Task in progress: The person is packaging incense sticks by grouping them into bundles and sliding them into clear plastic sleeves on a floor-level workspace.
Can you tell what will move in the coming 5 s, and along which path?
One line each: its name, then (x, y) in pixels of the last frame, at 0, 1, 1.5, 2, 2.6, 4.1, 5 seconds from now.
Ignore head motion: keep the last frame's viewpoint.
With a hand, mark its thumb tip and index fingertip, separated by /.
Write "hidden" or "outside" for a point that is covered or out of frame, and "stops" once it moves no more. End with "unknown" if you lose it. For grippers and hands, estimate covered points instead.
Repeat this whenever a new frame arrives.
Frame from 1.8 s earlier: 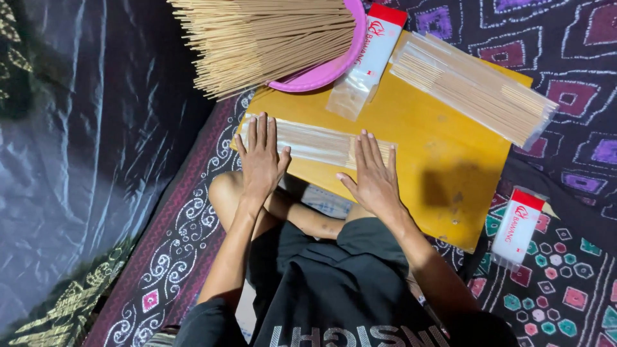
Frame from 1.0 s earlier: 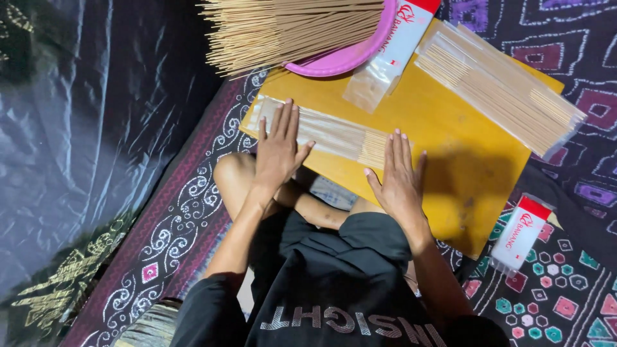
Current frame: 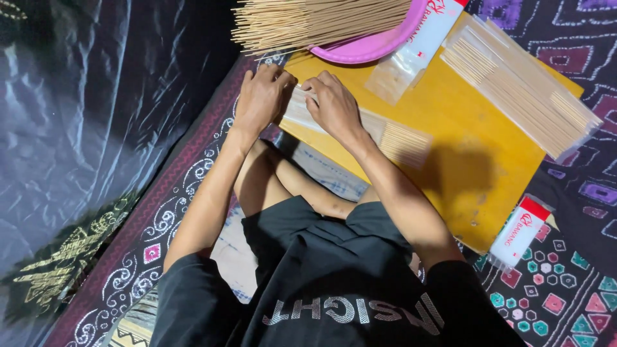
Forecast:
left hand: (286, 87)/(291, 80) (275, 91)/(283, 81) (276, 94)/(283, 85) (300, 124)/(304, 90) (310, 136)/(308, 99) (346, 29)/(348, 23) (452, 75)/(452, 64)
right hand: (311, 98)/(308, 89) (299, 96)/(295, 82) (304, 92)/(298, 89) (308, 124)/(307, 92) (367, 162)/(396, 131) (384, 25)/(386, 14) (459, 38)/(464, 21)

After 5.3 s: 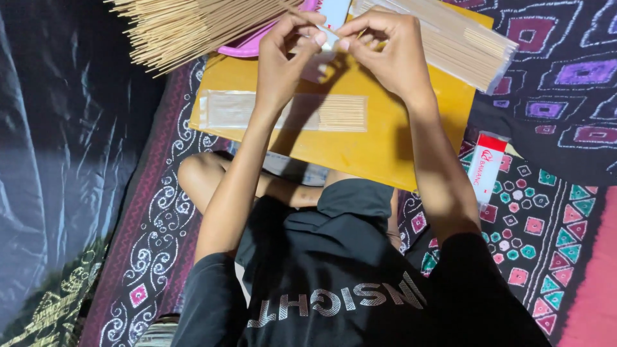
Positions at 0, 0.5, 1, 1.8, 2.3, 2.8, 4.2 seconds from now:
thin tan incense stick: (331, 32) (347, 90) (394, 97) (442, 106) (433, 104) (427, 100) (395, 99)
left hand: (321, 42)/(322, 20) (301, 91)/(300, 86) (337, 93)/(338, 91) (346, 114)/(344, 95) (348, 113)/(346, 97) (300, 103)/(302, 92) (300, 109)/(306, 96)
right hand: (344, 43)/(341, 35) (382, 95)/(381, 89) (389, 101)/(385, 93) (430, 111)/(427, 105) (424, 108)/(419, 102) (413, 104)/(407, 99) (408, 105)/(402, 98)

